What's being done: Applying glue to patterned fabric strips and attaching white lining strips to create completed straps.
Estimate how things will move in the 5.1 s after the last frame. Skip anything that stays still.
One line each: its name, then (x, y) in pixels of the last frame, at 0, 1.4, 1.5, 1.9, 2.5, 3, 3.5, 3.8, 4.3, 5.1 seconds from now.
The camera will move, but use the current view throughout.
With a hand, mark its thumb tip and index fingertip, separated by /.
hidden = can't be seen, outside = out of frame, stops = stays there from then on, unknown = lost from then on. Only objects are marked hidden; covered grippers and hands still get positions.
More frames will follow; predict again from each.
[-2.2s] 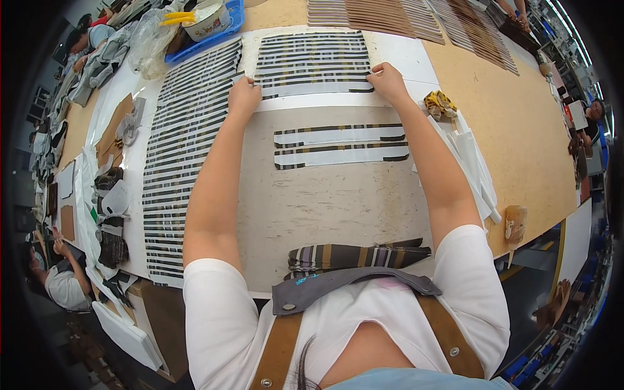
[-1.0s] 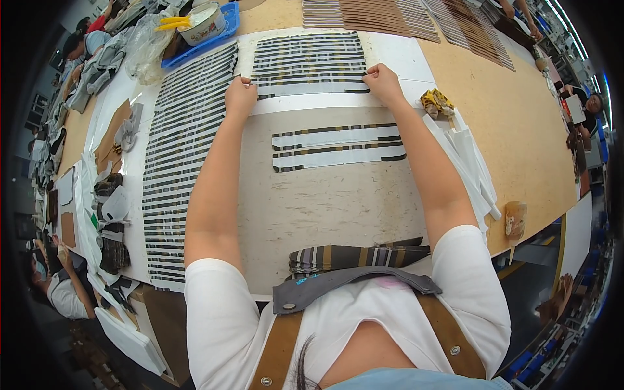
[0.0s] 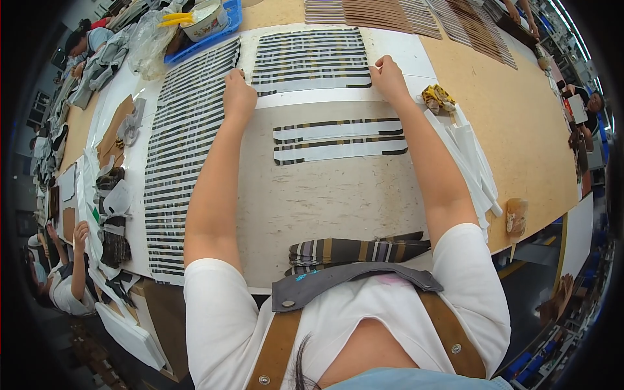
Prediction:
plaid strip with white lining: (339, 150) (339, 147) (342, 148) (338, 143) (336, 132) (335, 134) (336, 134) (336, 134) (330, 114) (337, 133)
left hand: (245, 86)/(242, 76) (286, 167)/(288, 150) (288, 170)/(291, 154) (287, 167)/(285, 152) (277, 140)/(275, 136) (272, 143)/(268, 134) (273, 142)/(274, 123) (274, 145)/(275, 128) (266, 123)/(262, 120) (274, 141)/(267, 134)
right hand: (370, 68)/(378, 63) (405, 139)/(406, 137) (407, 135)/(410, 134) (398, 124)/(398, 121) (399, 124)/(399, 123) (400, 126)/(400, 124) (400, 123)/(400, 118) (397, 125)/(394, 114) (389, 100)/(391, 99) (397, 119)/(400, 117)

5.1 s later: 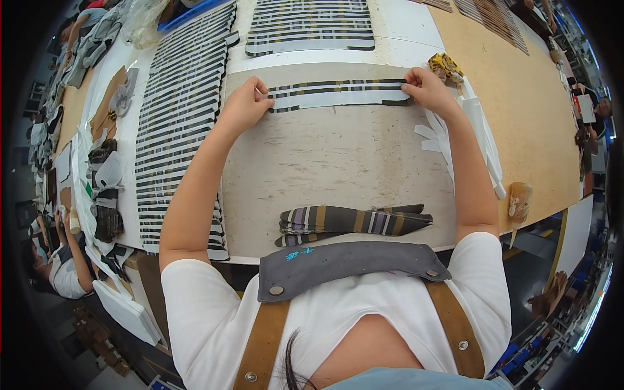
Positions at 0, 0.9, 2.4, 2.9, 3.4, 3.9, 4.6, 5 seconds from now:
plaid strip with white lining: (337, 97) (329, 101) (311, 58) (309, 57) (310, 59) hidden hidden hidden
plaid strip with white lining: (337, 87) (330, 90) (311, 50) (309, 49) (310, 51) hidden hidden hidden
dark plaid fabric strip: (355, 220) (355, 220) (355, 220) (355, 220) (355, 220) (348, 215) (339, 200) (342, 177)
left hand: (270, 103)/(264, 96) (263, 108)/(260, 101) (245, 60)/(242, 50) (242, 61)/(242, 58) (231, 63)/(231, 55) (321, 228)/(326, 204) (311, 205)/(308, 198) (297, 170)/(297, 169)
right hand: (402, 87)/(406, 85) (397, 95)/(400, 92) (370, 48)/(373, 45) (373, 48)/(375, 42) (394, 51)/(395, 50) (367, 233)/(359, 205) (376, 212)/(373, 201) (384, 172)/(380, 162)

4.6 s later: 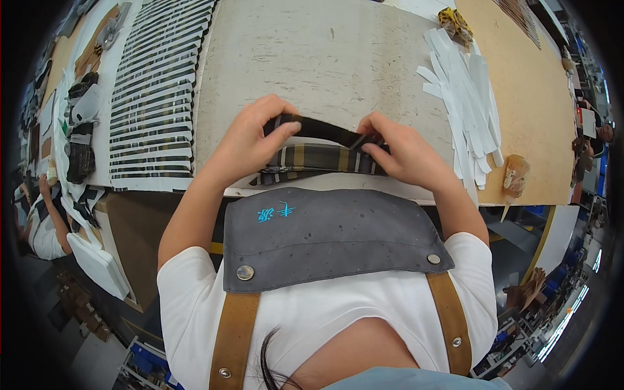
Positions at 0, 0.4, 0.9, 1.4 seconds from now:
dark plaid fabric strip: (327, 131) (333, 110) (330, 89) (338, 75)
left hand: (294, 129)/(292, 121) (283, 94)/(284, 92) (276, 72)/(275, 70) (295, 60)/(295, 57)
right hand: (367, 148)/(365, 134) (380, 109)/(376, 98) (384, 106)/(380, 98) (371, 79)/(368, 56)

